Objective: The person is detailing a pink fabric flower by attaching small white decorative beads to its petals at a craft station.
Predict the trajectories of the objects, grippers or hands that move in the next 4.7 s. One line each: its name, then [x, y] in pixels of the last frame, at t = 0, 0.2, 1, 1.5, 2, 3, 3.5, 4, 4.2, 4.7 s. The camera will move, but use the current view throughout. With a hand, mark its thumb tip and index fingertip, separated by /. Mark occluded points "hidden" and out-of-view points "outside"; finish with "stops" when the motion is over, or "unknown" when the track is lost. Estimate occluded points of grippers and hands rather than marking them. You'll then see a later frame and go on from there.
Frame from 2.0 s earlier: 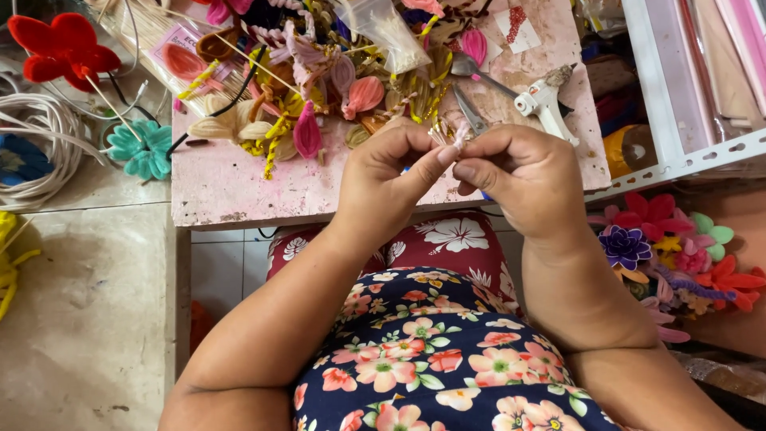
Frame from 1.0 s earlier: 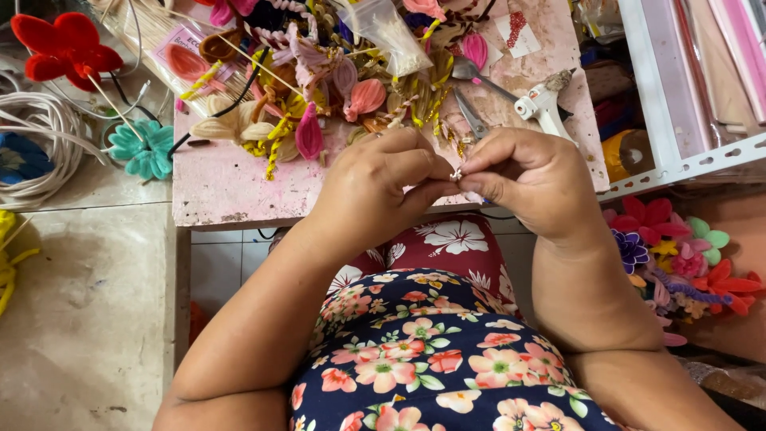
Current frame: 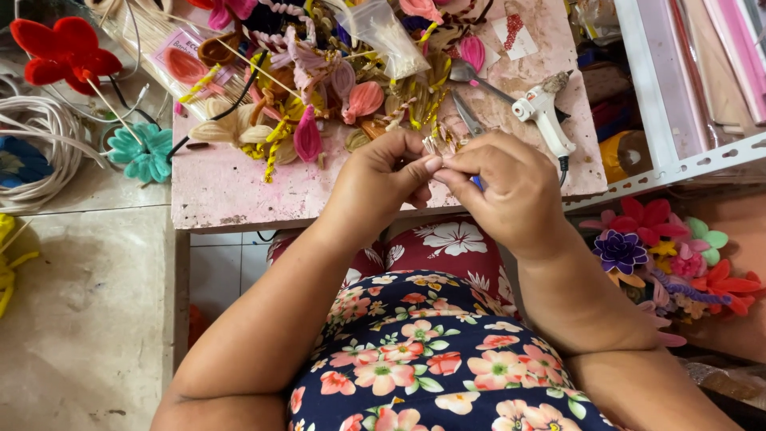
white bead stamens with pale pink pipe cleaner: [432, 151] [432, 152] [434, 164] [431, 155] [437, 164] [433, 179] [436, 156] [439, 165] stops
left hand: [436, 162]/[431, 163] [437, 163]/[430, 165] [441, 166]/[435, 169] [434, 166]/[429, 163] [437, 179]/[431, 170] [432, 195]/[434, 187] [435, 166]/[428, 161] [441, 181]/[443, 176] stops
right hand: [441, 165]/[446, 163] [440, 166]/[447, 161] [441, 165]/[445, 163] [442, 165]/[445, 168] [440, 171]/[444, 172] [436, 177]/[442, 171] [443, 178]/[458, 136] [444, 157]/[442, 142] [444, 159]/[445, 133] [441, 162]/[441, 144]

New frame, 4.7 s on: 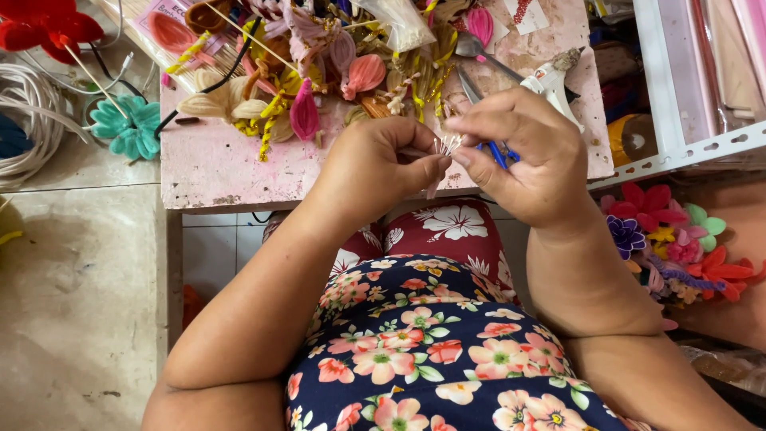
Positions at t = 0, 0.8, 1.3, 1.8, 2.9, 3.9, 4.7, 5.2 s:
white bead stamens with pale pink pipe cleaner: [448, 147] [449, 154] [450, 153] [456, 158] [457, 157] [457, 158] [461, 167] [461, 201]
left hand: [442, 165]/[442, 160] [448, 171]/[446, 164] [450, 170]/[447, 163] [454, 175]/[455, 165] [454, 172]/[453, 166] [454, 177]/[455, 166] [458, 181]/[446, 188] [444, 209]/[443, 208]
right hand: [449, 145]/[450, 125] [452, 151]/[453, 145] [450, 150]/[454, 146] [454, 154]/[462, 152] [464, 149]/[461, 149] [462, 149]/[464, 150] [469, 173]/[466, 141] [465, 211]/[452, 192]

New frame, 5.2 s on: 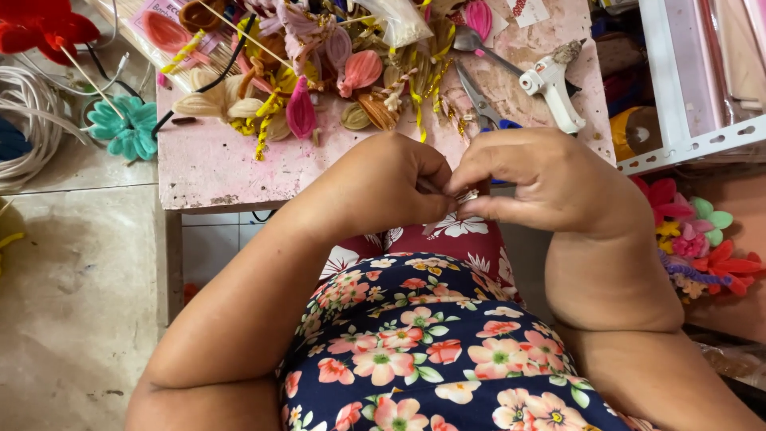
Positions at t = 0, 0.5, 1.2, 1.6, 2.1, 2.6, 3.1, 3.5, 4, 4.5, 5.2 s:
white bead stamens with pale pink pipe cleaner: [460, 198] [456, 192] [468, 157] [464, 156] [460, 169] [457, 160] [462, 172] [455, 192] [439, 113] [433, 122] [446, 134]
left hand: [442, 206]/[442, 205] [446, 199]/[451, 192] [469, 167]/[459, 113] [462, 167]/[473, 140] [451, 171]/[474, 153] [439, 152]/[448, 151] [447, 178]/[459, 173] [450, 199]/[450, 193] [438, 126]/[440, 134] [436, 137]/[441, 130] [404, 100]/[421, 75]
right hand: [464, 208]/[450, 189] [460, 202]/[463, 188] [467, 159]/[485, 156] [465, 165]/[483, 157] [459, 180]/[478, 169] [458, 163]/[469, 159] [460, 182]/[471, 169] [456, 200]/[463, 188] [444, 162]/[459, 99] [433, 147]/[440, 134] [454, 140]/[463, 147]

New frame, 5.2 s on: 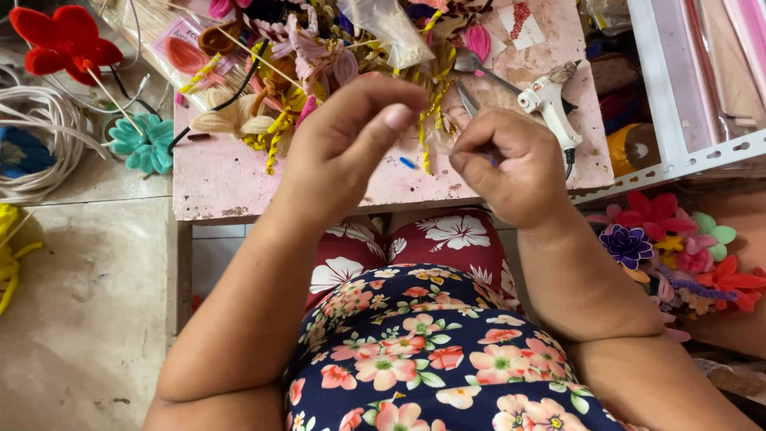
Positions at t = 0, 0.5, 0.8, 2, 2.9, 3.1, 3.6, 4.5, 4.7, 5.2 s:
white bead stamens with pale pink pipe cleaner: [444, 148] [450, 160] [452, 159] [463, 152] [481, 155] [476, 155] [478, 159] [458, 153] [462, 160] [461, 167]
left hand: [404, 117]/[419, 95] [434, 161]/[442, 163] [438, 154]/[440, 157] [452, 160]/[453, 156] [462, 161]/[463, 157] [460, 160]/[462, 154] [457, 167]/[454, 170] [434, 168]/[439, 173] [446, 168]/[444, 175] [449, 168]/[451, 174]
right hand: [452, 154]/[460, 161] [451, 157]/[458, 163] [454, 156]/[459, 153] [475, 145]/[474, 144] [487, 156]/[490, 135] [469, 158]/[471, 146] [503, 143]/[513, 111] [467, 165]/[475, 147] [464, 164]/[468, 158] [467, 178]/[461, 157]

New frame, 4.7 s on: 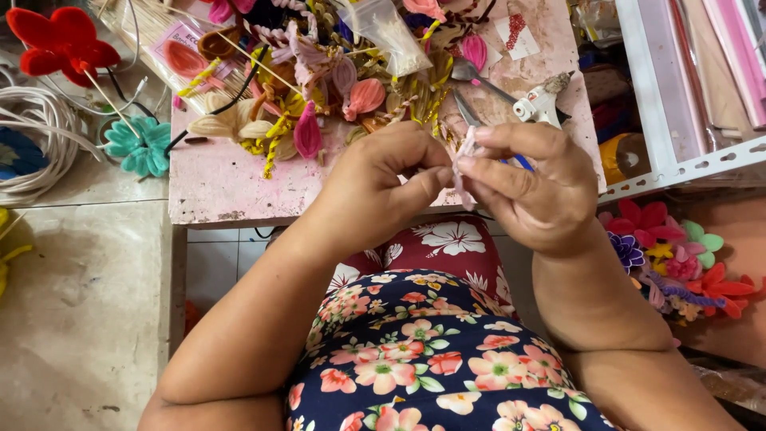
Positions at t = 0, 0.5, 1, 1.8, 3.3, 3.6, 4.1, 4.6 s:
white bead stamens with pale pink pipe cleaner: [462, 164] [462, 170] [471, 148] [461, 169] [448, 146] [442, 137] hidden hidden
left hand: [446, 172]/[444, 179] [450, 171]/[451, 178] [448, 166]/[442, 174] [449, 181]/[445, 185] [442, 155]/[436, 158] [443, 154]/[430, 163] [422, 164]/[422, 166] [421, 159]/[419, 167]
right hand: [464, 168]/[469, 162] [468, 181]/[462, 161] [462, 162]/[471, 162] [458, 188]/[469, 166] [462, 141]/[456, 139] [461, 141]/[449, 129] [455, 146]/[456, 152] [452, 146]/[458, 155]

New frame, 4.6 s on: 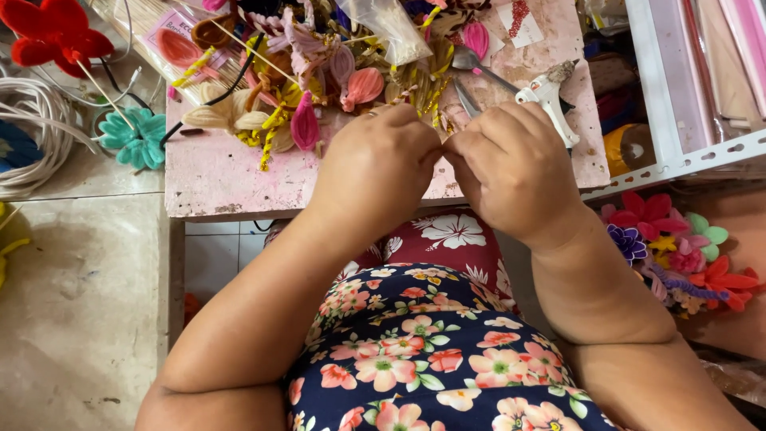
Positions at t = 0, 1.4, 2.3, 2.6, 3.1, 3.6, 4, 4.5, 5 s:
white bead stamens with pale pink pipe cleaner: hidden hidden [453, 136] [447, 148] [458, 143] [466, 139] [476, 121] [487, 98] [457, 108]
left hand: [422, 153]/[420, 160] [447, 158]/[447, 161] [448, 137]/[444, 140] [443, 142]/[436, 155] [452, 140]/[445, 153] [456, 141]/[452, 140] [452, 144]/[449, 144] [436, 107]/[444, 92] [455, 129]/[450, 123]
right hand: [454, 139]/[460, 148] [469, 142]/[462, 139] [456, 136]/[458, 128] [450, 149]/[455, 139] [453, 154]/[466, 141] [464, 141]/[473, 138] [464, 147]/[471, 135] [493, 116]/[496, 108] [470, 139]/[475, 125]

